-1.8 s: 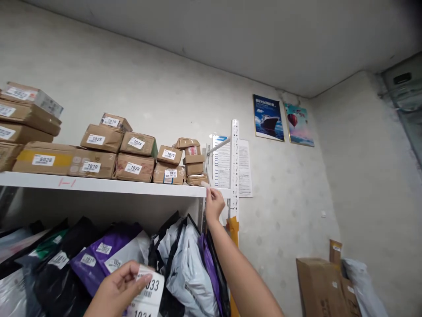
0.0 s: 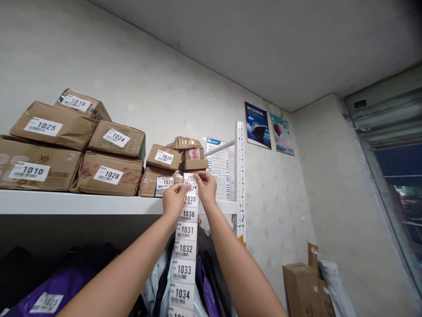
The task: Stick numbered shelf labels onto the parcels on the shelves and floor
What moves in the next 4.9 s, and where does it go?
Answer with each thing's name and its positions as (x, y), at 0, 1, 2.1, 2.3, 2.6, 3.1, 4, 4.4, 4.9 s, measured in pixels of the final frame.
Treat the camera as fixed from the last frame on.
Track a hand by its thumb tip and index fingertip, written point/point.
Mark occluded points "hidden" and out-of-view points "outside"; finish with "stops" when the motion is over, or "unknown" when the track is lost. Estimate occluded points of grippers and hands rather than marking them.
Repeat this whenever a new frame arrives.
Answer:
strip of numbered labels: (185, 251) (176, 242) (196, 238) (188, 243) (178, 245) (176, 241) (160, 244) (163, 235) (173, 234)
white label 1035: hidden hidden hidden hidden hidden (190, 175) (192, 154) stops
left hand: (189, 182)/(187, 190) (190, 182)/(189, 185) (195, 177)/(187, 185) (188, 182)/(180, 192) (184, 185)/(176, 196) (188, 174)/(187, 178) (179, 189)/(162, 201) (170, 176)/(164, 190) (182, 168)/(179, 177)
right hand: (195, 174)/(195, 175) (194, 180)/(195, 178) (198, 164)/(198, 166) (200, 160)/(200, 162) (193, 163)/(205, 150) (188, 176)/(190, 173) (193, 151)/(194, 151) (200, 149)/(205, 142) (185, 168)/(187, 167)

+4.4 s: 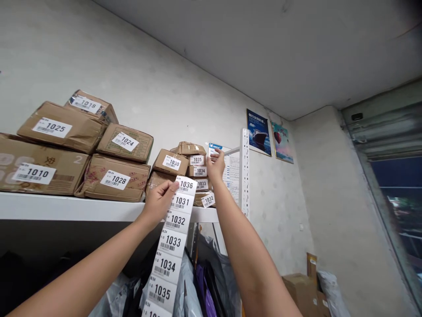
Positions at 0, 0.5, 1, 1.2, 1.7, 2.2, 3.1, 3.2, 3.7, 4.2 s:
strip of numbered labels: (172, 247) (182, 245) (184, 241) (185, 238) (158, 248) (161, 247) (158, 240) (159, 241) (163, 248) (160, 249)
tape-wrapped brown parcel: (191, 149) (191, 149) (191, 149) (191, 149) (192, 148) (190, 148) (224, 172) (225, 173) (206, 198) (218, 136)
white label 1036: hidden hidden (187, 168) (185, 164) (197, 148) (195, 148) hidden hidden hidden (232, 145)
left hand: (180, 183)/(172, 197) (192, 175)/(187, 184) (181, 171)/(175, 187) (177, 175)/(166, 191) (164, 196)/(150, 208) stops
right hand: (207, 156)/(212, 149) (194, 176)/(196, 174) (193, 165)/(191, 166) (195, 158)/(193, 158) (196, 148)/(199, 142) (193, 155)/(190, 143) (230, 199)/(225, 208) (229, 202)/(227, 211) (219, 241)/(222, 245) (231, 156)/(229, 140)

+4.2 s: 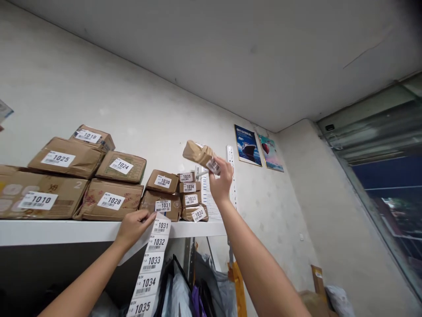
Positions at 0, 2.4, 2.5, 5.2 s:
crumpled black mailer bag: hidden outside outside (147, 309)
left hand: (154, 214)/(144, 226) outside outside outside

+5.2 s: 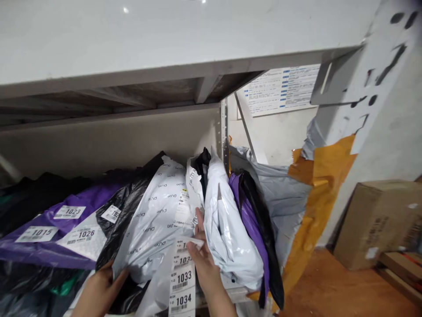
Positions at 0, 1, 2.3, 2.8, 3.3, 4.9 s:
strip of numbered labels: hidden (125, 301) (143, 279) (141, 276) (156, 288) (161, 295)
white patterned mailer bag: (153, 225) (135, 229) stops
left hand: (131, 262)/(116, 283) (138, 234)/(143, 236) (153, 207)/(153, 215) (154, 209)/(156, 211) (162, 210)/(165, 209) (177, 225)/(181, 225)

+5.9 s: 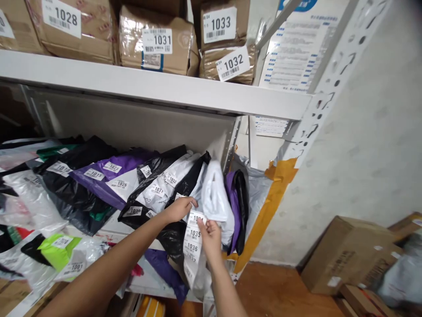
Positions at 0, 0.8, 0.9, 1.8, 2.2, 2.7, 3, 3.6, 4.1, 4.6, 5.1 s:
strip of numbered labels: (194, 247) (184, 254) (182, 251) (212, 252) (217, 243) (228, 242) (201, 236) (186, 252) (198, 255) (242, 275) (237, 252)
plain white mailer bag: (216, 201) (216, 201) (216, 201) (215, 195) (200, 197) (200, 200) (189, 186) stops
purple mailer bag: (233, 207) (233, 207) (233, 207) (233, 207) (233, 207) (233, 207) (233, 207) (233, 207) (233, 207) (230, 206) (221, 201)
white label 1035: hidden hidden hidden hidden hidden hidden hidden (202, 214) (206, 214) (204, 220) (202, 227)
left hand: (190, 204)/(196, 208) (196, 205)/(191, 210) (196, 206)/(193, 211) (202, 202)/(204, 196) (184, 215)/(189, 211) (185, 217)/(189, 211) (195, 205)/(193, 213) (198, 209)/(196, 210) (200, 209)/(197, 208) (230, 180)/(225, 166) (210, 239)/(220, 232)
right hand: (199, 218)/(198, 222) (192, 211)/(195, 210) (191, 209)/(194, 211) (210, 238)/(208, 230) (225, 219)/(222, 215) (232, 223)/(229, 219) (207, 217)/(198, 217) (198, 216)/(194, 219) (200, 234)/(193, 235) (243, 249)/(237, 252) (239, 229)/(234, 225)

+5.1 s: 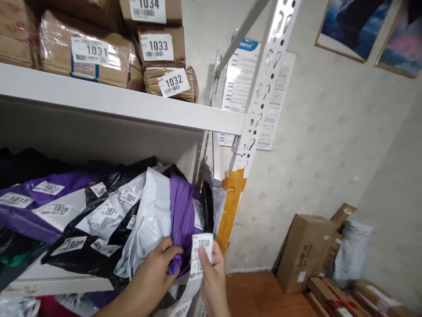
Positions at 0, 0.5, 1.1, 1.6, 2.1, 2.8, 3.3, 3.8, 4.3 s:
strip of numbered labels: (196, 273) (169, 293) (171, 304) (176, 310) (172, 298) (186, 299) (157, 283) (155, 300) (170, 310)
purple mailer bag: (184, 216) (159, 231) stops
black mailer bag with shipping label: (208, 207) (208, 207) (208, 207) (208, 207) (204, 213) (192, 215) stops
white label 1035: (156, 252) (150, 264) (150, 264) hidden hidden hidden hidden hidden hidden
left hand: (170, 263)/(183, 252) (178, 231)/(176, 235) (180, 242)/(176, 247) (173, 239)/(175, 236) (204, 192)/(204, 189) (162, 240)/(177, 235) (174, 228)/(173, 228) (173, 225)/(172, 224) (169, 227)/(174, 233)
right hand: (199, 246)/(197, 241) (180, 238)/(175, 249) (178, 249)/(175, 248) (183, 270)/(181, 282) (175, 275)/(179, 289) (186, 265)/(183, 267) (175, 233)/(171, 234) (169, 237)/(171, 238) (178, 270)/(179, 293)

